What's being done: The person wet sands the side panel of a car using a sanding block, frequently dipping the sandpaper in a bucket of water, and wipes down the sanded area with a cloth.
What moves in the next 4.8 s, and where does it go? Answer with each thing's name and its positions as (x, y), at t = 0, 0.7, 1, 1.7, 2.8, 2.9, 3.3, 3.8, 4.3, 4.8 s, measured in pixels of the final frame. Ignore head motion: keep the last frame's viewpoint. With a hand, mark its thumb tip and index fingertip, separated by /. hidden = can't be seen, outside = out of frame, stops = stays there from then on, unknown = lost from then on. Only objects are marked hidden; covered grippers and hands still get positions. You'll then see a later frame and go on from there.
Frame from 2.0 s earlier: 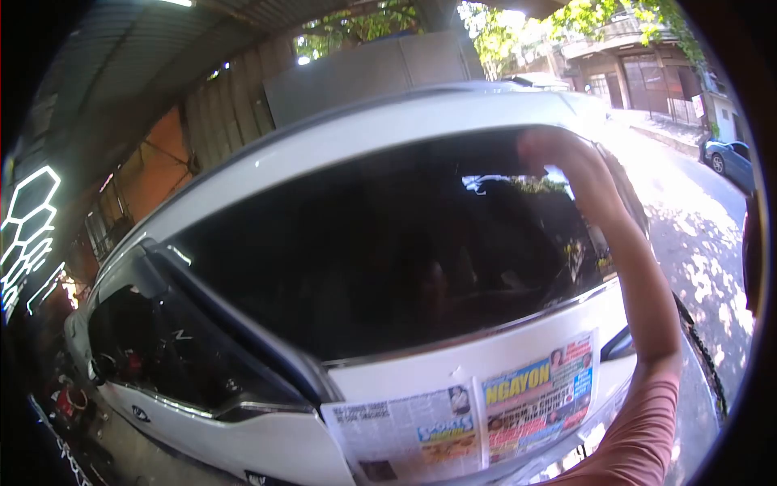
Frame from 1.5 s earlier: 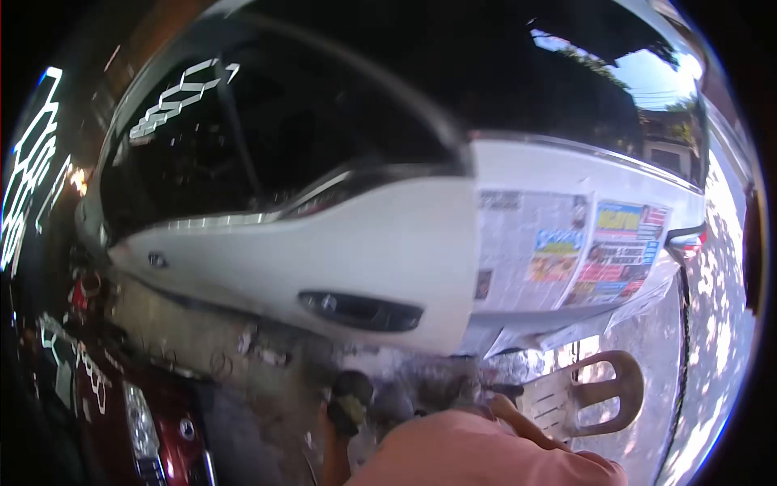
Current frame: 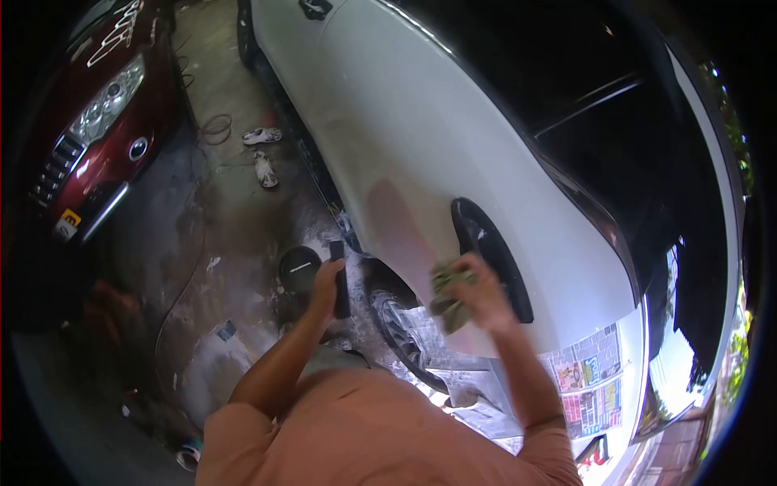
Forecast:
black sanding block wrapped in sandpaper: (340, 279) (395, 251) (401, 261) (401, 255) (384, 237) (400, 258) (403, 260) (400, 252) (383, 230) (391, 236)
crumpled green cloth: (450, 295) (552, 189) (556, 209) (545, 224) stops
left hand: (341, 263)/(349, 260) (389, 237)/(383, 233) (396, 249)/(385, 243) (398, 247)/(385, 240) (380, 223)/(372, 222) (396, 247)/(385, 240) (400, 253)/(389, 245) (397, 244)/(385, 237) (381, 221)/(372, 216) (390, 231)/(379, 226)
right hand: (446, 291)/(448, 271) (541, 176)/(541, 167) (551, 218)/(546, 190) (548, 229)/(536, 206) stops

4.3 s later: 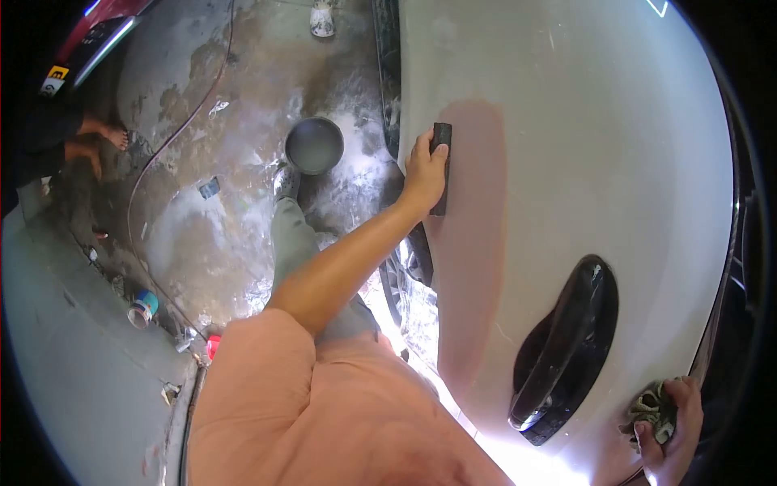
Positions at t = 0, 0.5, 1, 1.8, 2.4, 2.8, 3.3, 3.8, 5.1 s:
black sanding block wrapped in sandpaper: (441, 169) (447, 189) (445, 223) (446, 243) (439, 159) (363, 243) (258, 172) (180, 124) (248, 261)
crumpled green cloth: (651, 413) (650, 414) (651, 415) (650, 414) (651, 410) (658, 422) (367, 340) (269, 191) hidden
left hand: (444, 156)/(433, 139) (450, 183)/(438, 162) (448, 204)/(435, 181) (448, 228)/(436, 200) (441, 138)/(432, 126) (369, 223)/(360, 218) (255, 167)/(248, 138) (180, 127)/(187, 104) (195, 228)/(201, 217)
right hand: (643, 425)/(668, 381) (646, 426)/(668, 381) (643, 427)/(666, 385) (637, 429)/(668, 388) (641, 428)/(669, 393) (650, 431)/(670, 418) (375, 324)/(391, 294) (293, 178)/(291, 184) (244, 257)/(266, 244)

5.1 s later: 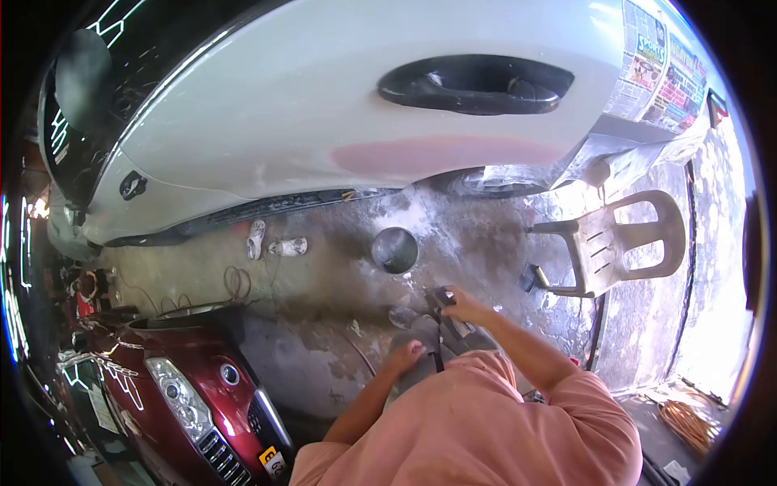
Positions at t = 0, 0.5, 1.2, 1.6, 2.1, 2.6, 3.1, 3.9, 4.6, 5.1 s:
black sanding block wrapped in sandpaper: (450, 310) (470, 294) (398, 245) (400, 239) (404, 230) (395, 174) (411, 169) (342, 165) (355, 166) (366, 175)
left hand: (423, 348)/(419, 343) (419, 373)/(423, 377) (397, 255)/(396, 252) (381, 248)/(372, 244) stops
right hand: (445, 312)/(442, 294) (466, 282)/(455, 284) (389, 238)/(390, 241) (399, 250)/(399, 251) (403, 238)/(406, 223) (396, 176)/(373, 176) (411, 172)/(391, 171) (346, 168)/(325, 171) (351, 165)/(331, 164) (362, 179)/(344, 178)

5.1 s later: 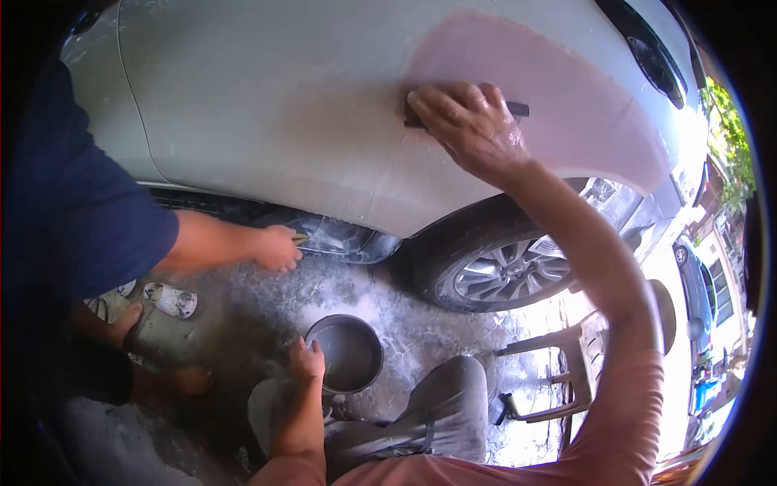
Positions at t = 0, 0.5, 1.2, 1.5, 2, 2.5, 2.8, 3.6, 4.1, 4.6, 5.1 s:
black sanding block wrapped in sandpaper: (465, 111) (497, 54) (489, 83) (494, 72) (506, 76) (491, 66) (512, 50) (444, 186) (392, 336) (387, 323) (383, 317)
left hand: (314, 341)/(299, 337) (316, 341)/(303, 339) (316, 340)/(302, 338) (314, 339)/(300, 337) (314, 340)/(300, 337) (315, 340)/(300, 337) (316, 341)/(301, 338) (316, 339)/(299, 337) (339, 350)/(328, 336) (352, 385)/(348, 381) (532, 147)/(559, 117)
right hand: (438, 126)/(414, 100) (466, 60)/(452, 24) (464, 86)/(453, 54) (461, 77)/(447, 45) (474, 89)/(462, 57) (456, 69)/(452, 34) (478, 47)/(476, 11) (426, 202)/(404, 175) (385, 343)/(387, 331) (384, 331)/(382, 320) (380, 321)/(378, 313)

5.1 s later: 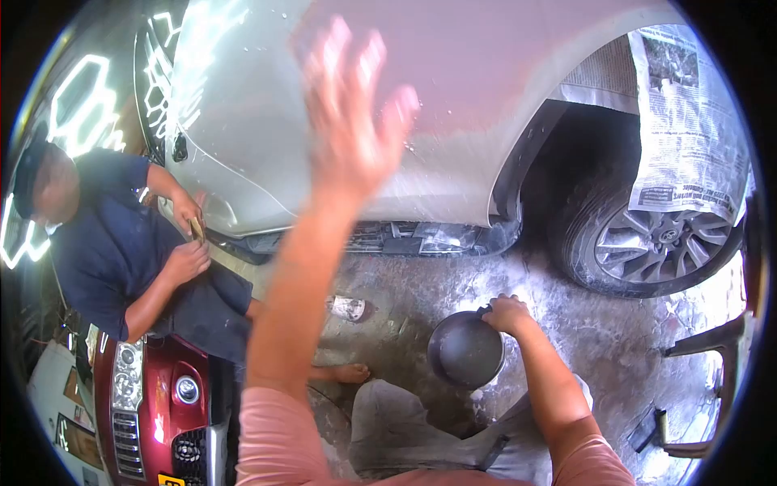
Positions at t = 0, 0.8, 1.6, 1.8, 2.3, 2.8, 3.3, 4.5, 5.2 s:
left hand: (405, 93)/(380, 39) (375, 31)/(300, 6) (450, 148)/(395, 116) (467, 195)/(438, 161) (482, 373)/(482, 360) (456, 239)/(453, 201) outside unknown

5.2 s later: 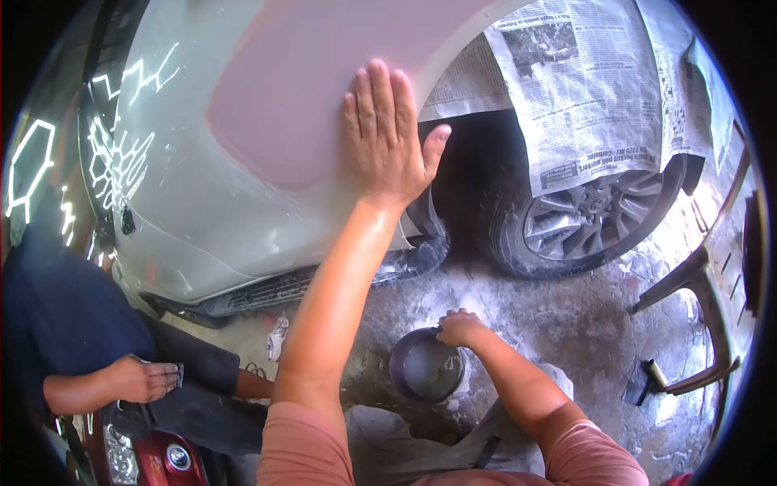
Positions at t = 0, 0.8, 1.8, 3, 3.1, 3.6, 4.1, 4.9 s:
black sanding block wrapped in sandpaper: (446, 328) (437, 330) (443, 332) (447, 348) (437, 346) (411, 340) (401, 335) (407, 337)
right hand: (441, 337)/(444, 327) (432, 337)/(435, 328) (438, 343)/(442, 333) (427, 344)/(435, 336) (419, 338)/(427, 334) (401, 318)/(396, 320) (403, 333)/(412, 322) (411, 331)/(404, 328)

